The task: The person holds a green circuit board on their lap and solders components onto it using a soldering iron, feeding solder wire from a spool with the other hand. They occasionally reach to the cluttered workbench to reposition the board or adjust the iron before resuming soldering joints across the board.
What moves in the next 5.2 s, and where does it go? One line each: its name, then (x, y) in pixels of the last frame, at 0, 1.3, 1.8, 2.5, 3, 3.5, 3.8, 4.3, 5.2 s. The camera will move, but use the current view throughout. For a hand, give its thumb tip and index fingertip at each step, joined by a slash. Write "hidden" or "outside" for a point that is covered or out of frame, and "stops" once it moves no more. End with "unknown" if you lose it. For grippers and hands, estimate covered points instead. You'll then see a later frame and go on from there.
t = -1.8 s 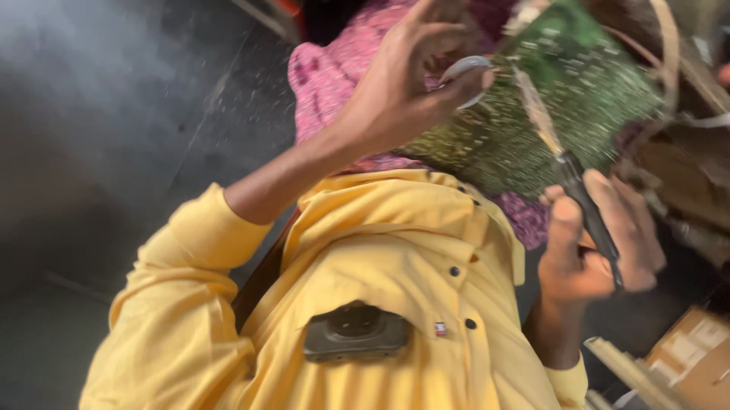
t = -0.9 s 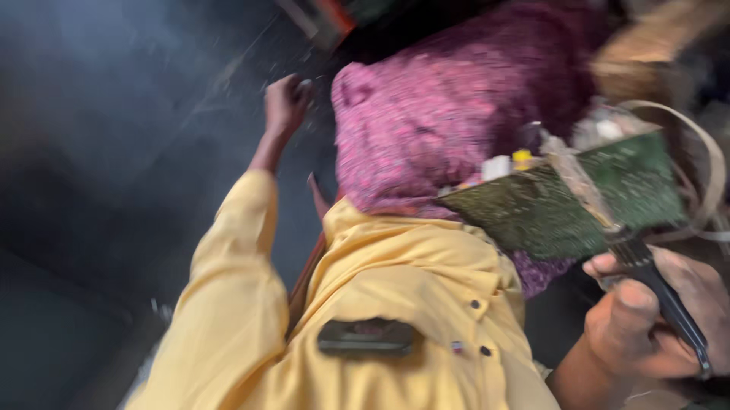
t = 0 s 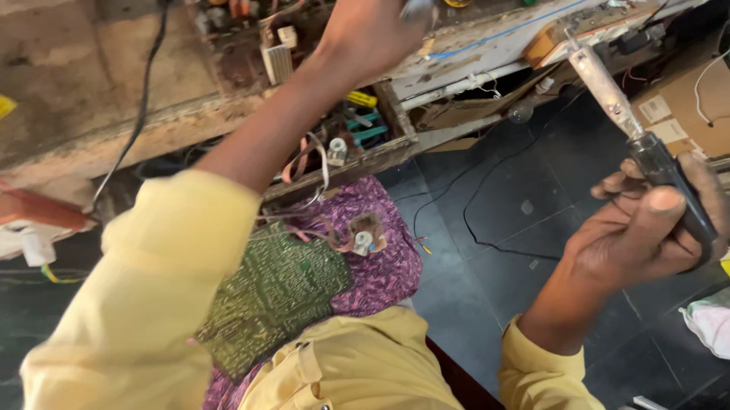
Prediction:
black-handled soldering iron: (646, 148) (581, 156) (493, 187) (354, 237) (299, 290) (289, 296) stops
small solder wire spool: hidden hidden hidden (163, 319) (205, 312) (202, 308) (202, 307) (200, 307) (192, 308)
right hand: (665, 192)/(682, 163) (602, 186)/(612, 169) unknown

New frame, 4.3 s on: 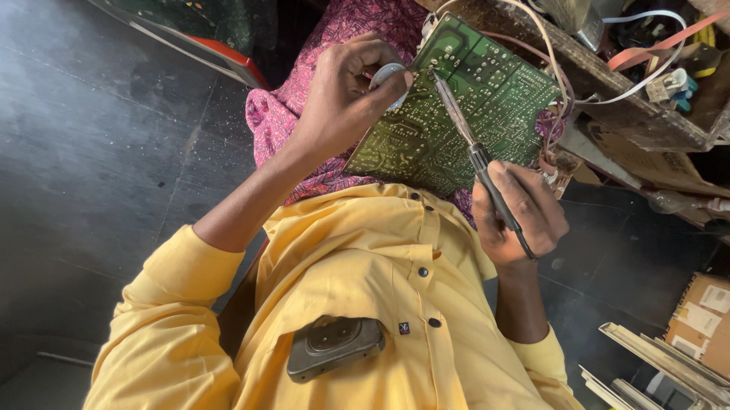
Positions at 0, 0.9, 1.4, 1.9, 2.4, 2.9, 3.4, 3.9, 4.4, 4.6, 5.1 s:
small solder wire spool: (389, 84) (387, 78) (387, 77) (388, 77) (389, 73) stops
left hand: (405, 79)/(396, 80) (404, 77)/(401, 74) (406, 77)/(400, 76) (406, 74)/(402, 72) (407, 71)/(401, 70) (407, 71)/(401, 68) (408, 67)/(401, 67) stops
right hand: (481, 182)/(497, 163) (480, 183)/(495, 166) (478, 181)/(492, 164) (483, 174)/(495, 159) (480, 173)/(492, 157) (486, 168)/(503, 147) (483, 166)/(497, 149) (486, 163)/(502, 143) (485, 159)/(496, 143) stops

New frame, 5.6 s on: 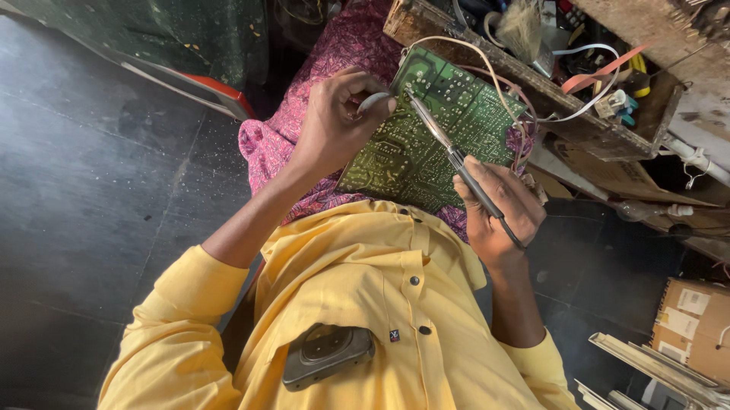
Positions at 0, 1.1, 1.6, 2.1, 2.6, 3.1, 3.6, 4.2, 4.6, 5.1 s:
black-handled soldering iron: (456, 158) (458, 160) (460, 158) (467, 168) (434, 178) (480, 166) (514, 178) (463, 168) (459, 164) (456, 162)
small solder wire spool: (374, 104) (378, 119) (380, 118) (382, 123) (248, 127) (220, 135) (377, 129) (373, 116) stops
left hand: (391, 103)/(387, 99) (399, 116)/(393, 106) (401, 117)/(397, 105) (404, 118)/(398, 103) (250, 134)/(253, 125) (229, 118)/(226, 123) (395, 122)/(387, 116) (392, 108)/(383, 109) stops
right hand: (460, 176)/(470, 159) (460, 179)/(471, 160) (463, 179)/(474, 161) (469, 183)/(483, 167) (440, 206)/(463, 180) (455, 201)/(483, 171) (520, 203)/(539, 179) (466, 186)/(483, 169) (463, 181)/(476, 163) (458, 183)/(471, 165)

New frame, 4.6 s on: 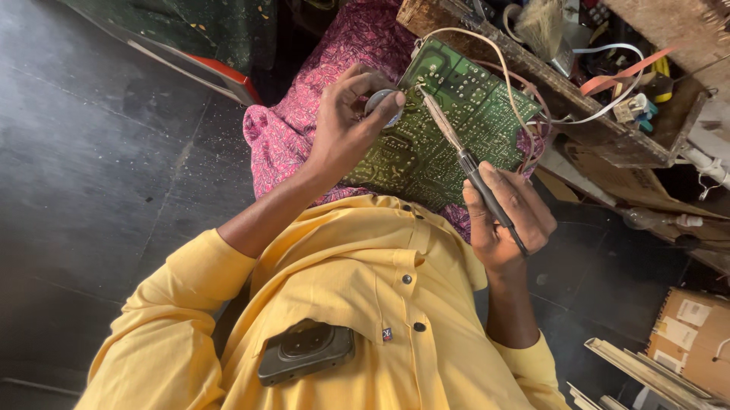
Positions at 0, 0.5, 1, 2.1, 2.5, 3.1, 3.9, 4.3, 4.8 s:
small solder wire spool: (383, 107) (385, 104) (384, 97) (376, 93) (376, 93) (379, 100) (389, 111) stops
left hand: (405, 100)/(394, 100) (406, 98)/(396, 100) (405, 92)/(399, 91) (397, 90)/(398, 79) (395, 90)/(397, 78) (397, 101)/(391, 96) (408, 112)/(406, 101) (407, 118)/(402, 107) (405, 116)/(400, 108)

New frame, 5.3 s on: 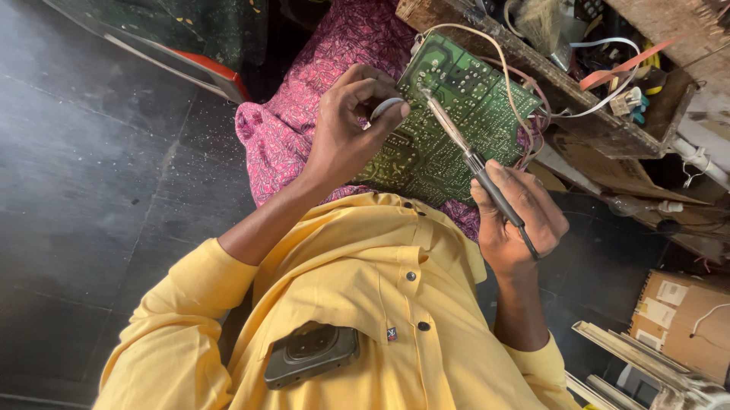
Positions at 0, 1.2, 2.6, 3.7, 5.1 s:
right hand: (476, 177)/(493, 164) (480, 186)/(498, 171) (467, 180)/(477, 167) (470, 176)/(475, 162) (471, 163)/(488, 143)

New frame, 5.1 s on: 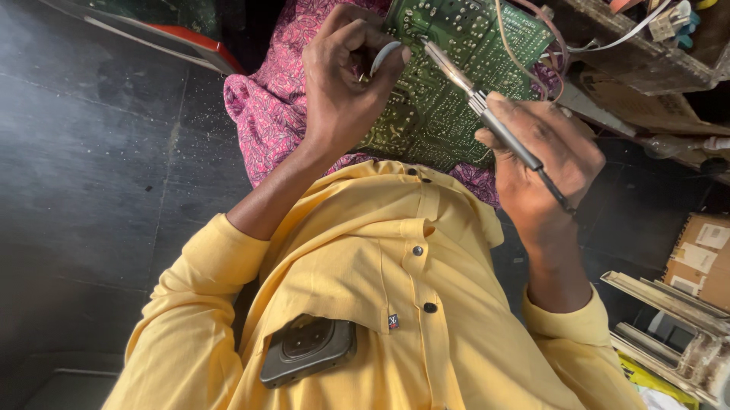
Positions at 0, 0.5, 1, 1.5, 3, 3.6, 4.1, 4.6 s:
black-handled soldering iron: (481, 106) (478, 106) (478, 114) (476, 115) (515, 102) (551, 76) (551, 97) (539, 102)
small solder wire spool: (383, 58) (384, 61) (382, 70) (382, 68) (285, 68) (449, 120) (466, 150) (454, 160)
green circuit board: (456, 77) (454, 79) (452, 74) (453, 73) (441, 71) stops
left hand: (404, 50)/(388, 52) (404, 54)/(388, 54) (403, 66)/(393, 61) (402, 67)/(394, 60) (300, 76)/(296, 70) (472, 139)/(467, 125) (487, 163)/(493, 146) (479, 170)/(485, 156)
right hand: (479, 119)/(496, 92) (473, 125)/(493, 96) (476, 137)/(493, 112) (475, 139)/(496, 113) (509, 145)/(514, 139) (506, 146)/(548, 105) (518, 156)/(555, 122) (508, 166)/(542, 131)

